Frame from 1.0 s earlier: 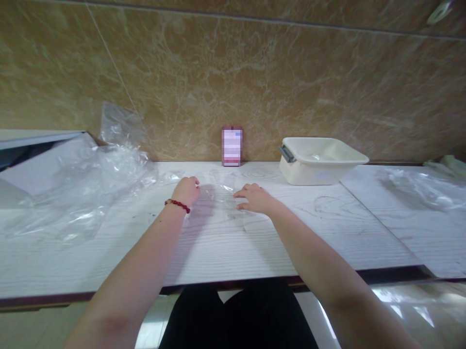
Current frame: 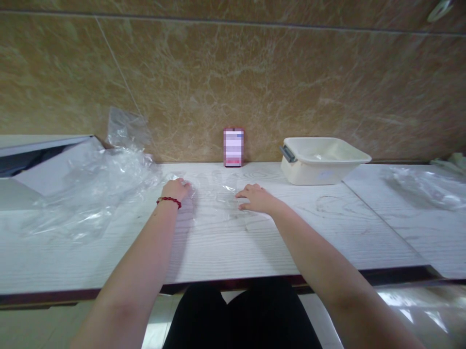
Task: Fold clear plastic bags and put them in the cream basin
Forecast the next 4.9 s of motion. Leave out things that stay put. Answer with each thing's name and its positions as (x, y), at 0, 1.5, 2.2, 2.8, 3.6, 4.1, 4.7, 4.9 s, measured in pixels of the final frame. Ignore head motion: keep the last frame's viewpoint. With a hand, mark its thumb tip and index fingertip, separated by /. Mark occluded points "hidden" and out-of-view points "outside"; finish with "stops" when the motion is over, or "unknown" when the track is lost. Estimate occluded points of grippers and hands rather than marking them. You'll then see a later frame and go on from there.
left hand: (189, 184)/(183, 182) (206, 180)/(204, 182) (215, 185)/(212, 190) (219, 193)/(217, 199) (196, 197)/(203, 193) (196, 189)/(197, 189) (196, 210)/(197, 213) (197, 228)/(202, 226)
right hand: (239, 208)/(236, 197) (237, 200)/(235, 193) (237, 199)/(235, 194) (236, 197)/(234, 193) (237, 193)/(235, 191) (240, 191)/(237, 189) (244, 216)/(241, 216) (248, 230)/(247, 226)

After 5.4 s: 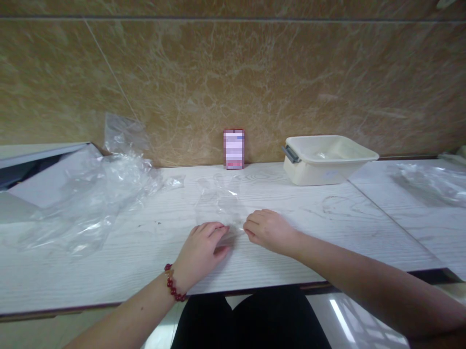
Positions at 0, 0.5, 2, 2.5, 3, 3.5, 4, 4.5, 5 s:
clear plastic bag: (222, 207) (228, 227) (227, 222) (227, 218) (229, 219) (228, 220) (227, 222) (228, 221) (234, 221)
left hand: (226, 247)/(230, 230) (216, 265)/(223, 262) (209, 211)/(208, 213) (210, 211)/(205, 207) (210, 217)/(207, 208) (226, 223)/(228, 211) (226, 229)/(226, 213) (223, 233)/(217, 215) (250, 243)/(239, 217)
right hand: (249, 231)/(249, 231) (263, 274)/(251, 260) (248, 211)/(248, 208) (244, 205)/(250, 211) (247, 209)/(252, 205) (232, 215)/(229, 204) (229, 224)/(231, 206) (239, 216)/(245, 199) (260, 208)/(258, 205)

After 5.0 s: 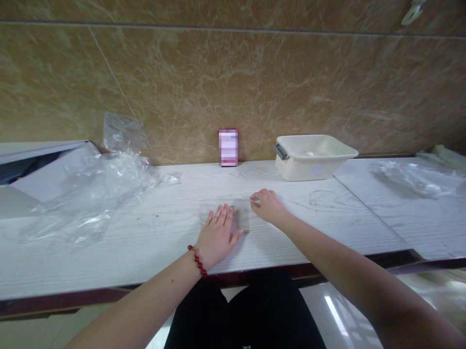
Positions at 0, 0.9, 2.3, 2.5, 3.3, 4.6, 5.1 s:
clear plastic bag: (228, 213) (229, 208) (225, 214) (217, 218) (225, 216) (226, 195) (232, 191)
left hand: (242, 231)/(233, 209) (244, 235)/(234, 214) (212, 216)/(202, 204) (191, 219)/(193, 213) (213, 221)/(214, 209) (219, 185)/(223, 182) (220, 194)/(224, 188)
right hand: (252, 201)/(251, 199) (238, 196)/(239, 188) (245, 205)/(245, 194) (243, 229)/(238, 214) unknown

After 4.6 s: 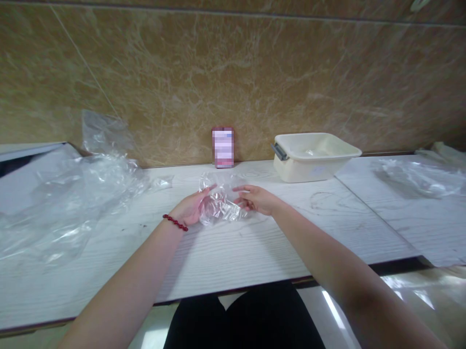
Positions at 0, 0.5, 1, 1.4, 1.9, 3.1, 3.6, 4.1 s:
clear plastic bag: (221, 202) (228, 197) (229, 203) (227, 196) stops
left hand: (213, 191)/(218, 187) (215, 201)/(219, 193) (208, 193)/(211, 193) (218, 198)/(212, 192) (214, 192)/(217, 188) (220, 201)/(219, 189) (220, 197)/(218, 185) (220, 198)/(217, 183)
right hand: (238, 195)/(233, 191) (243, 192)/(241, 190) (243, 193)/(244, 191) (241, 187)/(243, 181) (236, 199)/(235, 192) (236, 200)/(236, 199) (238, 193)/(242, 188) (252, 177)/(243, 183)

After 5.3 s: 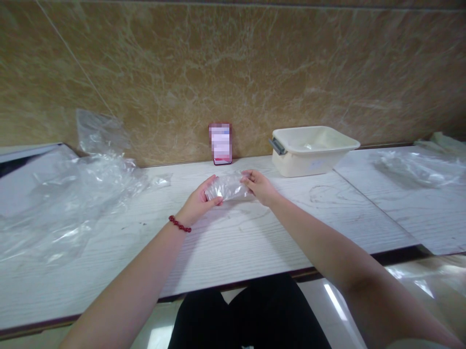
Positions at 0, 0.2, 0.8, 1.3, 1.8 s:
left hand: (224, 199)/(217, 176) (223, 199)/(216, 176) (225, 197)/(214, 172) (216, 188)/(211, 173) (229, 202)/(225, 184)
right hand: (241, 178)/(240, 176) (238, 184)/(238, 185) (236, 186)/(234, 186) (239, 182)/(239, 181) (234, 191)/(233, 191)

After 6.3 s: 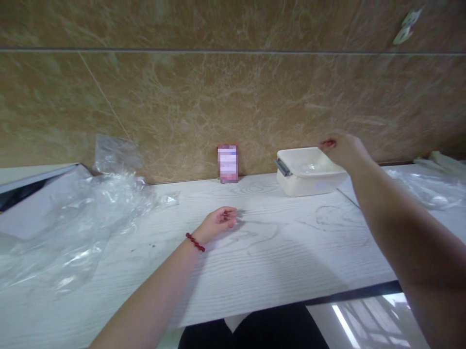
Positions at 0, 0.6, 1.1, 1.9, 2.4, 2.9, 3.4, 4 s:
clear plastic bag: (167, 199) (167, 199) (163, 201) (176, 195) (227, 208) (225, 200) (223, 208) (231, 221)
left hand: (237, 221)/(237, 212) (232, 217)/(234, 209) (157, 200)/(147, 192) (184, 199)/(183, 200) (222, 208)/(218, 211) (212, 201)/(208, 201) (210, 200)/(204, 193) (213, 208)/(210, 207)
right hand: (323, 144)/(321, 145) (236, 204)/(237, 207) (237, 206)/(239, 209) (234, 208)/(236, 211) (231, 209)/(230, 202) (244, 195)/(237, 196) (248, 190)/(242, 192) (239, 204)/(233, 203)

